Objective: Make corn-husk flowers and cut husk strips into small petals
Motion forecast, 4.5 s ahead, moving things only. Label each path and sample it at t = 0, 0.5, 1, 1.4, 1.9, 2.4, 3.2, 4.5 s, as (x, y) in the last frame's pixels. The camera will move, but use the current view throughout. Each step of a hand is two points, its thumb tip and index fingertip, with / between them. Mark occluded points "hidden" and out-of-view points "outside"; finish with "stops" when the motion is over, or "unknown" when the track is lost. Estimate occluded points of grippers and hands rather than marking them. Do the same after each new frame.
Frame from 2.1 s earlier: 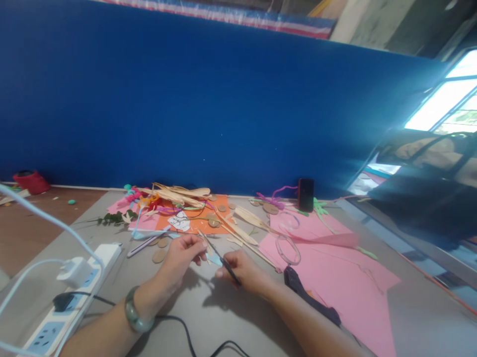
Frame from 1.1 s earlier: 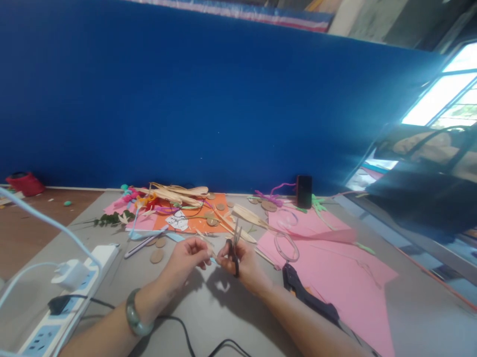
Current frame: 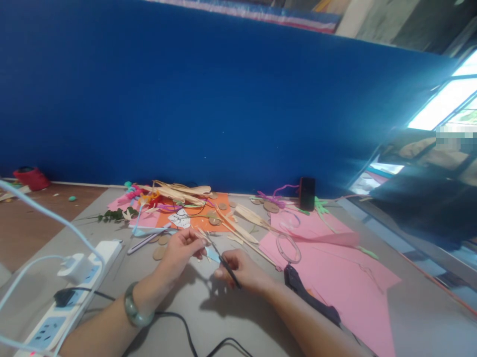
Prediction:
black-handled scissors: (221, 258) (221, 258) (222, 259) (225, 255) (234, 244) (236, 245) (222, 259) (222, 258)
pale corn-husk flower: (203, 240) (203, 240) (203, 240) (205, 241) (216, 254) (215, 253) (205, 238) (205, 238)
left hand: (208, 239)/(203, 241) (207, 238)/(203, 242) (207, 239)/(202, 242) (208, 239)/(203, 243) (217, 251)/(217, 252) (219, 258)/(218, 251) (209, 237)/(208, 243) (209, 238)/(207, 245)
right hand: (212, 275)/(226, 276) (212, 276)/(227, 276) (212, 277)/(228, 275) (213, 265)/(228, 269) (224, 249)/(223, 265) (220, 257)/(226, 262) (216, 274)/(221, 275) (213, 275)/(229, 277)

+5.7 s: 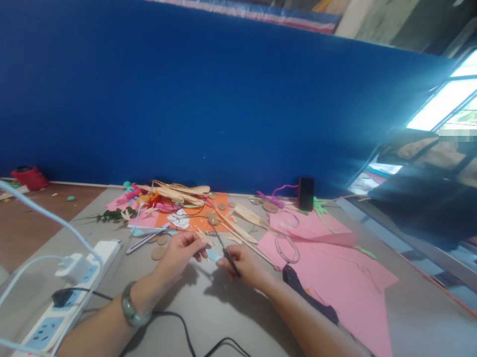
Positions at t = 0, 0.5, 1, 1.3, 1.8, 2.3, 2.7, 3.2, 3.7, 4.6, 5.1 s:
black-handled scissors: (225, 251) (231, 245) (232, 244) (232, 247) (223, 256) (221, 260) stops
pale corn-husk flower: (205, 240) (214, 251) (215, 250) (214, 256) (204, 241) (202, 239) (202, 239) (202, 239) (202, 239) (204, 244) (203, 242)
left hand: (209, 239)/(207, 248) (215, 248)/(215, 261) (217, 255)/(221, 243) (217, 255)/(218, 251) (205, 237)/(205, 241) (206, 238)/(203, 245) (206, 238)/(202, 246) (206, 239)/(203, 246) (206, 238)/(204, 245) (208, 244)/(207, 250) (207, 244)/(206, 250)
right hand: (214, 262)/(230, 270) (218, 254)/(223, 262) (221, 256)/(228, 267) (222, 257)/(228, 270) (215, 269)/(219, 269) (212, 272)/(221, 278) (211, 273)/(225, 279) (211, 275)/(225, 280) (212, 277)/(226, 281) stops

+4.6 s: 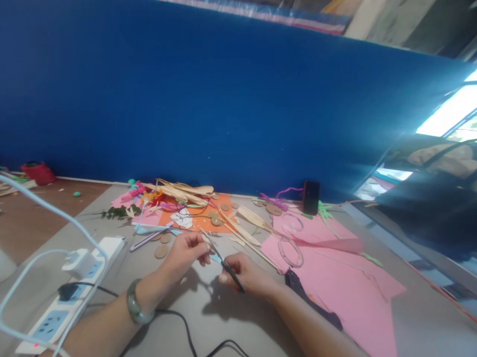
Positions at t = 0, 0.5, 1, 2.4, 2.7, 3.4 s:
black-handled scissors: (223, 262) (223, 261) (230, 250) (220, 233) (218, 193) (223, 234)
long light-blue strip: (177, 232) (177, 232) (177, 232) (190, 236) (191, 214) (204, 216)
right hand: (217, 282)/(230, 283) (218, 279)/(232, 282) (221, 253)/(231, 267) (227, 238)/(223, 232) (221, 201)/(220, 199) (218, 249)/(216, 243)

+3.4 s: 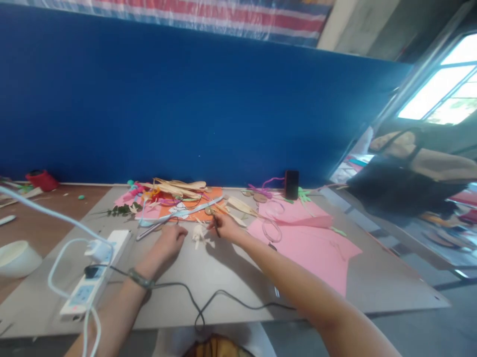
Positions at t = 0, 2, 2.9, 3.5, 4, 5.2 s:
black-handled scissors: (215, 220) (250, 254) (254, 253) (217, 223) (216, 222) (212, 226)
left hand: (183, 236)/(188, 235) (172, 243)/(175, 241) (169, 243)/(169, 246) (189, 241)/(198, 242) (168, 239)/(174, 240) (179, 236)/(186, 235)
right hand: (212, 233)/(210, 228) (245, 264)/(245, 264) (251, 256)/(255, 258) (221, 228)/(219, 224) (220, 227)/(220, 226) (210, 236)/(209, 232)

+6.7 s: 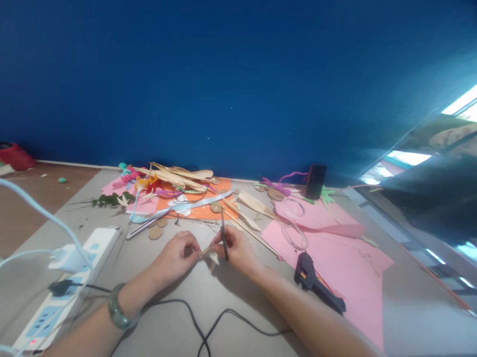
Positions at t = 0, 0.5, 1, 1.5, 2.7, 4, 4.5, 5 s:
black-handled scissors: (224, 236) (228, 239) (221, 260) (218, 268) (223, 243) (215, 258) stops
pale corn-husk flower: (209, 254) (209, 258) (210, 253) (203, 255) (202, 255) (198, 244) stops
left hand: (198, 250)/(198, 255) (207, 259)/(201, 263) (205, 246)/(201, 262) (202, 241)/(201, 251) (204, 244)/(200, 246) (198, 237)/(196, 244) stops
right hand: (212, 246)/(217, 242) (209, 252)/(219, 247) (223, 251)/(220, 254) (213, 263)/(212, 261) (203, 255)/(216, 251) (204, 275)/(219, 276) stops

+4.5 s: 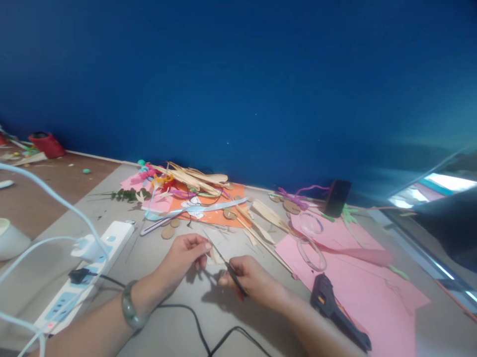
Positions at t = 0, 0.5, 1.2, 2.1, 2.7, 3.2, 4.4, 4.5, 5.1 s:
black-handled scissors: (228, 267) (228, 267) (226, 267) (241, 251) (238, 253) (241, 250) (223, 268) stops
pale corn-husk flower: (212, 250) (212, 249) (209, 247) (215, 270) (218, 261) (217, 259) (204, 239) stops
left hand: (213, 243)/(210, 250) (212, 243)/(210, 251) (209, 239)/(206, 247) (218, 261)/(215, 261) (215, 262)/(214, 255) (217, 254)/(211, 261) (208, 243)/(204, 250) stops
right hand: (218, 281)/(230, 288) (218, 282)/(232, 288) (213, 285)/(227, 287) (221, 261)/(230, 261) (218, 267)/(229, 263) (219, 260)/(230, 259) (214, 285)/(224, 289) stops

